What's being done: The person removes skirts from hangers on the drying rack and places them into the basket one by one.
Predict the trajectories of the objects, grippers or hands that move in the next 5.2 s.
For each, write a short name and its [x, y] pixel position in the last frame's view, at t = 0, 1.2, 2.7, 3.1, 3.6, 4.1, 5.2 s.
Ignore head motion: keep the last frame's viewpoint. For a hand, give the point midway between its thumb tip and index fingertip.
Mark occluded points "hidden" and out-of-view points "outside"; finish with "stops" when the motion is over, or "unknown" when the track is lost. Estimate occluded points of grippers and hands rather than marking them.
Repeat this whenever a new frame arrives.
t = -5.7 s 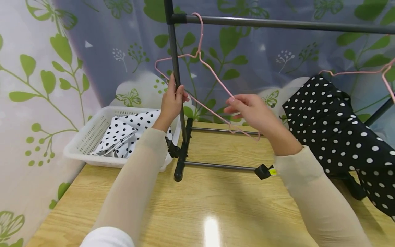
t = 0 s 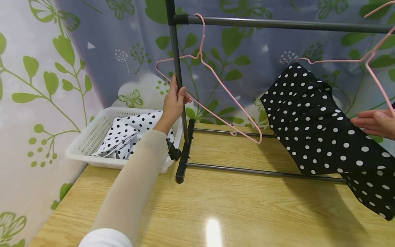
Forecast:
black polka-dot skirt: [321, 134] [295, 134] [278, 140] [279, 140] [277, 141] [274, 142] [272, 145]
pink wire hanger: [367, 60] [345, 59] [317, 72] [316, 74] [316, 73] [313, 75] [310, 76]
left hand: [183, 82] [183, 82] [175, 92] [177, 107] [196, 123] [214, 133] [228, 133]
right hand: [354, 114] [332, 121] [310, 134] [309, 134] [309, 135] [307, 135] [304, 136]

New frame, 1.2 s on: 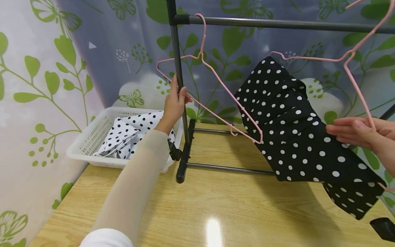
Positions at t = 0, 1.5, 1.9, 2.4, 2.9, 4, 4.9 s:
black polka-dot skirt: [296, 134] [279, 140] [280, 140] [278, 141] [275, 142] [273, 146] [272, 149]
pink wire hanger: [346, 59] [319, 72] [318, 74] [317, 73] [315, 75] [311, 76] [304, 81]
left hand: [183, 82] [176, 92] [178, 107] [196, 123] [215, 133] [229, 133] [235, 139]
right hand: [333, 122] [311, 134] [310, 134] [310, 135] [308, 136] [305, 136] [301, 138]

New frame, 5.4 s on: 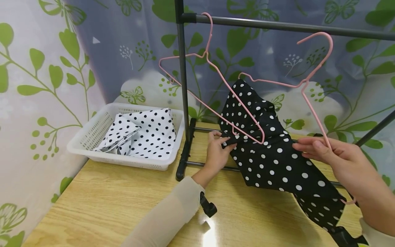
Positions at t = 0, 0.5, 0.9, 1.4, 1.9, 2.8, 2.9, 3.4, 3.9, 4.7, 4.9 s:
black polka-dot skirt: [272, 152] [274, 153] [274, 153] [272, 154] [271, 151] [265, 153] [265, 157] [272, 161] [274, 163] [264, 156] [261, 155]
pink wire hanger: [304, 85] [303, 87] [302, 87] [305, 91] [311, 93] [312, 93] [309, 94] [313, 90] [316, 86] [313, 94] [313, 96]
left hand: [233, 140] [234, 140] [235, 140] [231, 138] [227, 135] [223, 142] [224, 145] [230, 158] [230, 159] [218, 150] [215, 148]
right hand: [300, 142] [300, 142] [299, 143] [301, 146] [306, 149] [308, 146] [306, 145] [304, 142] [304, 140] [308, 148] [309, 149]

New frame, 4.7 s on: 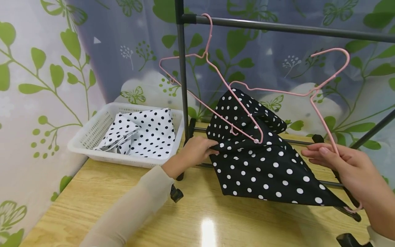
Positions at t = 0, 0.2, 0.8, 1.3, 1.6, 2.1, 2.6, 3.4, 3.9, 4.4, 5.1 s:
left hand: [217, 150] [214, 148] [213, 151] [216, 162] [217, 166] [215, 164] [209, 154] [208, 158] [215, 172] [211, 175] [199, 164]

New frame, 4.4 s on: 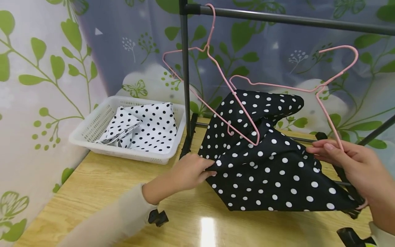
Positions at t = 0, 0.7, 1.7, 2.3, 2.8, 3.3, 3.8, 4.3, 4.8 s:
black polka-dot skirt: [267, 159] [263, 155] [263, 152] [270, 156] [269, 158] [264, 160] [257, 156] [257, 153] [261, 150]
pink wire hanger: [317, 91] [313, 95] [316, 99] [315, 97] [314, 97] [310, 99] [311, 101] [318, 103] [325, 100]
left hand: [212, 172] [201, 160] [196, 159] [205, 178] [207, 183] [197, 172] [186, 156] [187, 146] [187, 150]
right hand: [310, 145] [309, 148] [313, 151] [310, 148] [309, 148] [306, 150] [309, 152] [314, 154] [320, 154]

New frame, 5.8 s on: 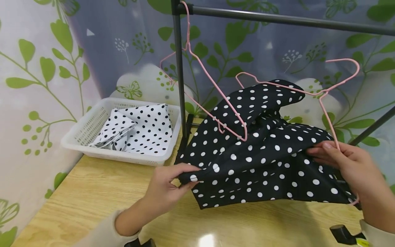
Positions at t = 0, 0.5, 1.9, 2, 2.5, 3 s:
black polka-dot skirt: [262, 150] [259, 151] [251, 153] [252, 152] [248, 153] hidden
left hand: [199, 175] [197, 176] [160, 138] [160, 138] [157, 137] unknown

